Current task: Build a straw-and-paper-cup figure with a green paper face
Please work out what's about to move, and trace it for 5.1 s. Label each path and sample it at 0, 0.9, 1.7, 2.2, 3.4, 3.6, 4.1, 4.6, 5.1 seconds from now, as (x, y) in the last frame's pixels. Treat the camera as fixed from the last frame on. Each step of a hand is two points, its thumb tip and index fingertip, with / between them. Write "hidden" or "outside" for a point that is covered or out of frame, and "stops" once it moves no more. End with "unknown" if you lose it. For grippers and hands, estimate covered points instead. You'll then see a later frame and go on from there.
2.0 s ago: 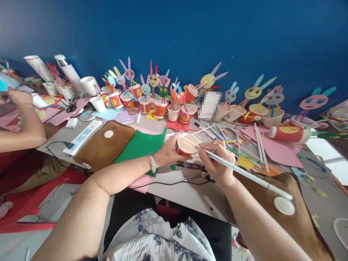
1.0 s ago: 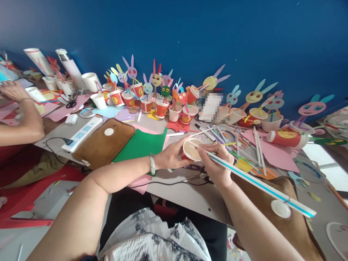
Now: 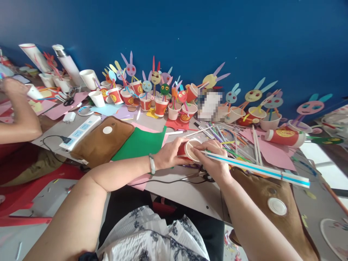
red paper cup with blue and white straws: (189, 150) (188, 156) (182, 151) (185, 152) (178, 169) (179, 170) (180, 167) (183, 157) (181, 154)
left hand: (194, 165)/(190, 139) (191, 148)/(191, 148) (184, 134)/(177, 138) (183, 134)/(177, 138) (184, 158)/(183, 154) (187, 160)/(183, 157) (188, 155)/(178, 152) (180, 147)/(174, 147) (182, 143)/(183, 143)
right hand: (193, 148)/(195, 150) (190, 149)/(194, 152) (191, 146)/(191, 148) (195, 143)/(196, 146) (184, 160)/(180, 158) (185, 158)/(182, 156) (190, 154)/(189, 157) (194, 160)/(190, 156) (192, 160)/(186, 155)

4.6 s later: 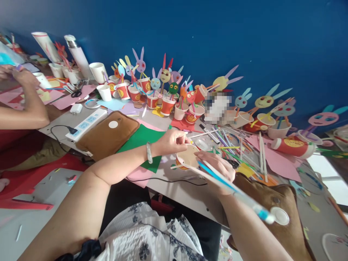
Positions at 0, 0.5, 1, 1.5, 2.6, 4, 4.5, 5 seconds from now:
red paper cup with blue and white straws: (188, 157) (186, 155) (185, 157) (185, 156) (185, 157) (184, 161) (193, 153) (197, 154)
left hand: (186, 147)/(179, 146) (188, 144)/(189, 144) (185, 146)/(188, 148) (188, 146)/(187, 147) (188, 149)/(185, 148) (195, 146)/(189, 147) (196, 138)/(188, 144) (196, 142)/(193, 150)
right hand: (199, 162)/(196, 157) (197, 161)/(191, 156) (195, 164)/(191, 164) (192, 165)/(187, 164) (192, 165)/(186, 166) (184, 163)/(189, 149) (194, 151)/(203, 145) (198, 150)/(205, 148)

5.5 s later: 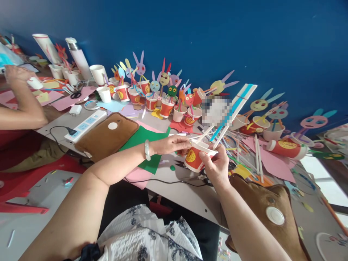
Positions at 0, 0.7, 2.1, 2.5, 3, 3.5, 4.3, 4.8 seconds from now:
red paper cup with blue and white straws: (198, 156) (197, 157) (194, 157) (191, 158) (189, 158) (192, 162) stops
left hand: (195, 144)/(189, 153) (196, 147)/(191, 151) (194, 141)/(190, 141) (194, 144)/(186, 146) (194, 147)/(185, 149) (192, 146)/(186, 154) (194, 142)/(185, 149) (191, 146)/(191, 142)
right hand: (199, 151)/(207, 151) (196, 151)/(206, 152) (189, 154)/(201, 154) (186, 157)/(198, 155) (182, 159)/(194, 154) (186, 159)/(198, 149) (206, 150)/(205, 151) (202, 155)/(205, 153)

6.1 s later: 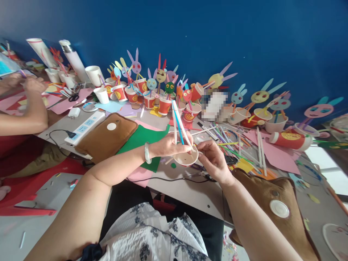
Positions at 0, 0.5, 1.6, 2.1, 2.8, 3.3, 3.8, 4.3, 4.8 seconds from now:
red paper cup with blue and white straws: (186, 156) (185, 153) (186, 153) (197, 143) (195, 145) (196, 142) (192, 145) (195, 142) (192, 142)
left hand: (194, 150)/(190, 148) (195, 148)/(191, 146) (189, 133)/(187, 138) (189, 134)/(185, 137) (189, 138)/(185, 140) (185, 138)/(184, 139) (187, 136)/(179, 139) (184, 143)/(180, 139) (191, 132)/(178, 137)
right hand: (197, 153)/(199, 150) (193, 150)/(194, 149) (196, 146)/(194, 146) (210, 139)/(207, 141) (204, 144)/(204, 140) (206, 142)/(207, 141) (206, 142)/(206, 142) (207, 141)/(206, 141) (204, 144)/(204, 143)

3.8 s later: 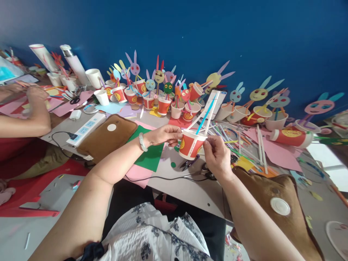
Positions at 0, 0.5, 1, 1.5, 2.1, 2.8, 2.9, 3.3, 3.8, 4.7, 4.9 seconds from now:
red paper cup with blue and white straws: (191, 144) (193, 141) (191, 141) (184, 148) (177, 154) (173, 162) (174, 162) (177, 161) (175, 163) (176, 159) (175, 157)
left hand: (185, 135)/(177, 138) (182, 142)/(179, 138) (189, 131)/(176, 136) (182, 122)/(183, 130) (182, 123)/(182, 122) (177, 121)/(173, 119) (177, 121)/(173, 119) (174, 117)/(172, 117) (173, 123)/(169, 121) (177, 118)/(170, 123) (175, 113)/(168, 123)
right hand: (204, 141)/(205, 141) (206, 140)/(205, 140) (202, 143)/(203, 142) (196, 146)/(196, 146) (188, 153)/(188, 153) (185, 158)/(186, 160) (185, 158)/(184, 157) (189, 156)/(185, 149) (186, 164)/(186, 160) (182, 165)/(186, 160) (182, 165)/(186, 160)

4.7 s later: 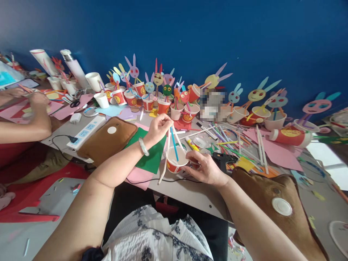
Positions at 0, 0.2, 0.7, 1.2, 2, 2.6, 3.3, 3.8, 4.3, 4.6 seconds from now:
red paper cup with blue and white straws: (176, 160) (176, 159) (177, 154) (178, 148) stops
left hand: (176, 120)/(169, 125) (174, 115)/(168, 125) (177, 117)/(172, 122) (188, 142)/(186, 142) (183, 130)/(180, 135) stops
right hand: (183, 166)/(187, 162) (182, 166)/(186, 161) (184, 161)/(188, 158) (186, 156)/(188, 153) (205, 129)/(209, 125) (202, 124)/(207, 118) (206, 127)/(210, 127) (212, 124)/(211, 121) (202, 123)/(206, 124) (208, 119)/(211, 122)

